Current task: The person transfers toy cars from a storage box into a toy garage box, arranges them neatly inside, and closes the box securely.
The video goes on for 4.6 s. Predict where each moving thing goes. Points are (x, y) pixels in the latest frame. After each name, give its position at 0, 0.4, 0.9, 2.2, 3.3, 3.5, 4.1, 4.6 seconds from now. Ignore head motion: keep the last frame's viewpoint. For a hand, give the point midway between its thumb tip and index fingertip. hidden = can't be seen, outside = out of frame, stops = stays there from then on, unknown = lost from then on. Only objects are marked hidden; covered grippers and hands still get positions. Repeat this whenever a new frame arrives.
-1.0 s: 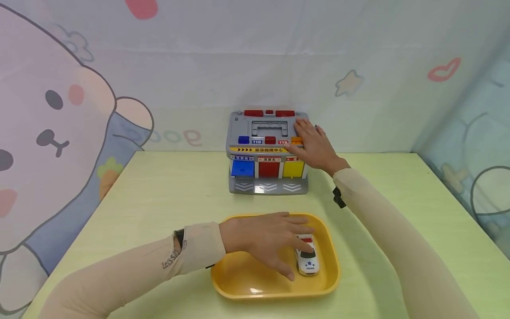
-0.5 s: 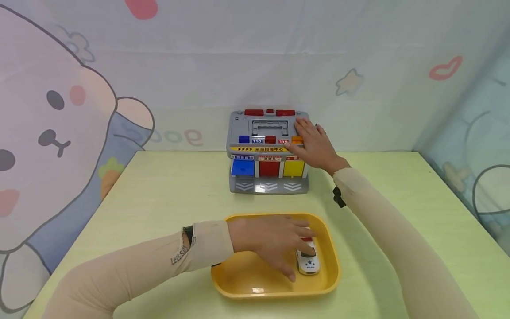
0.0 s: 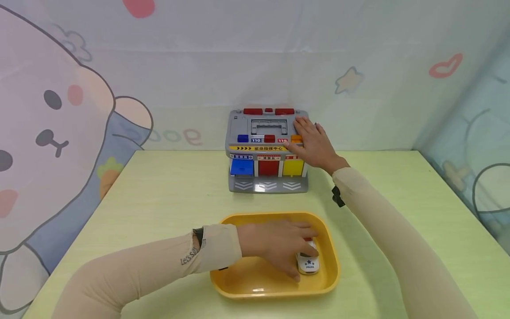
white toy police car: (308, 255) (309, 257) (310, 259) (306, 260) (294, 243) (292, 238) (270, 215) (251, 194)
left hand: (304, 262) (307, 260) (309, 263) (306, 267) (295, 247) (293, 243) (271, 220) (254, 199)

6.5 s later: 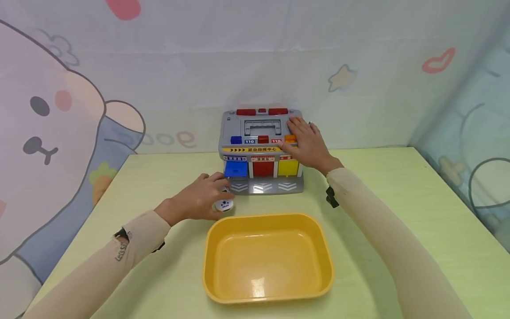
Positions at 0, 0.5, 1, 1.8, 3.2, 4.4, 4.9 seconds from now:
white toy police car: (223, 200) (235, 204) (240, 200) (244, 195) (245, 190) (243, 190) hidden
left hand: (230, 205) (243, 209) (245, 203) (248, 198) (251, 196) (246, 195) unknown

